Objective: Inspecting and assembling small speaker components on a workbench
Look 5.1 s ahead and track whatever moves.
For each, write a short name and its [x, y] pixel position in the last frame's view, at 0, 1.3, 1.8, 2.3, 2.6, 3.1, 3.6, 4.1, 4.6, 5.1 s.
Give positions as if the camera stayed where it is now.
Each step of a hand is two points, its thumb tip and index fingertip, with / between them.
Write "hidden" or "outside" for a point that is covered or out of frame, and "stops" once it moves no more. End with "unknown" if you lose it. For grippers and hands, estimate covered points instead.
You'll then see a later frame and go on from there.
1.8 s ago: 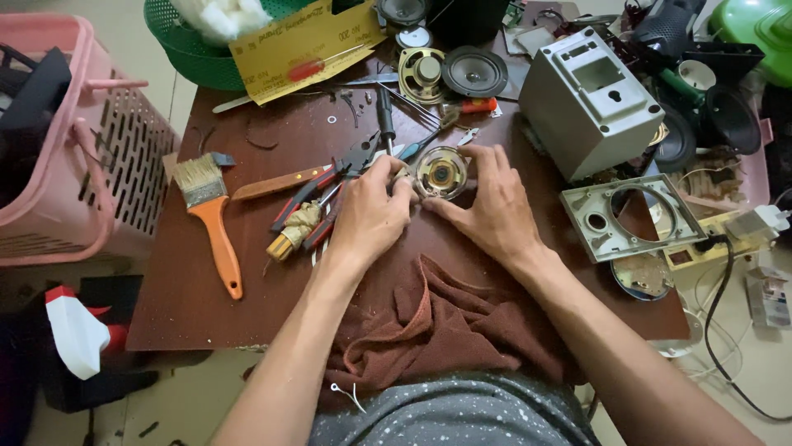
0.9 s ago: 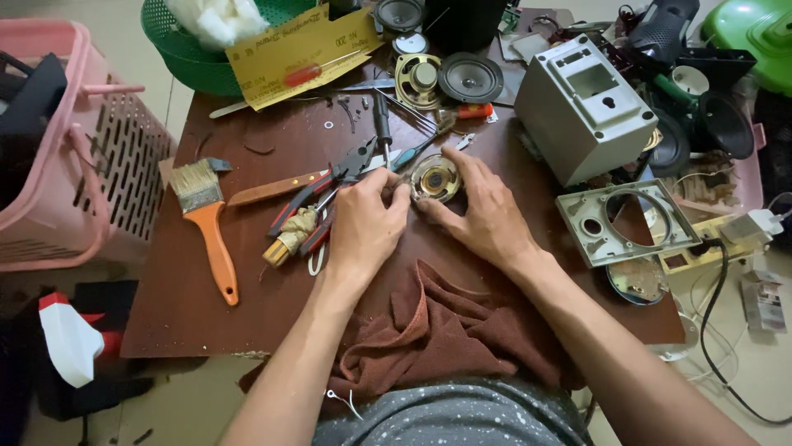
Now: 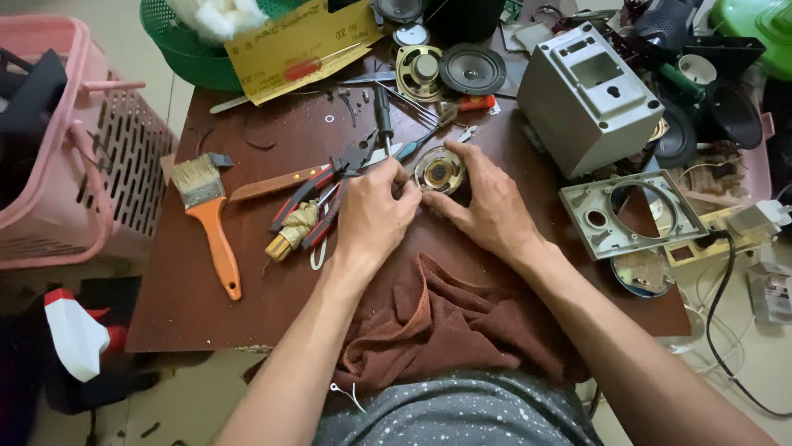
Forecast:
left hand: [412, 186]/[409, 192] [407, 183]/[406, 187] [409, 189]/[408, 194] [412, 190]/[411, 192] [409, 188]/[406, 191] [407, 185]/[405, 189] [405, 180]/[403, 183] [398, 172]/[389, 168] [301, 178]/[300, 173] [300, 185]/[302, 182]
right hand: [427, 199]/[446, 141] [426, 200]/[447, 141] [428, 201]/[447, 141] [429, 199]/[449, 138] [430, 200]/[446, 142] [427, 200]/[447, 139] [422, 187]/[447, 142] [451, 156]/[454, 149] [427, 179]/[454, 154] [431, 179]/[459, 154]

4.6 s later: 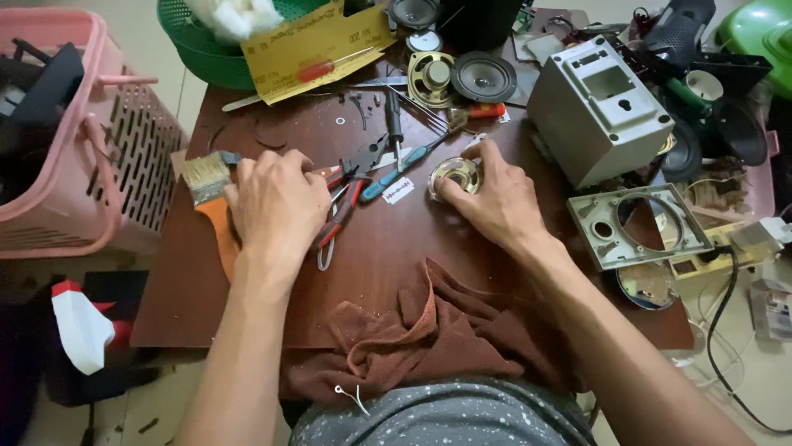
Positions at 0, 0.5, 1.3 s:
left hand: [310, 179]/[309, 174] [308, 186]/[310, 183] [309, 186]/[286, 138]

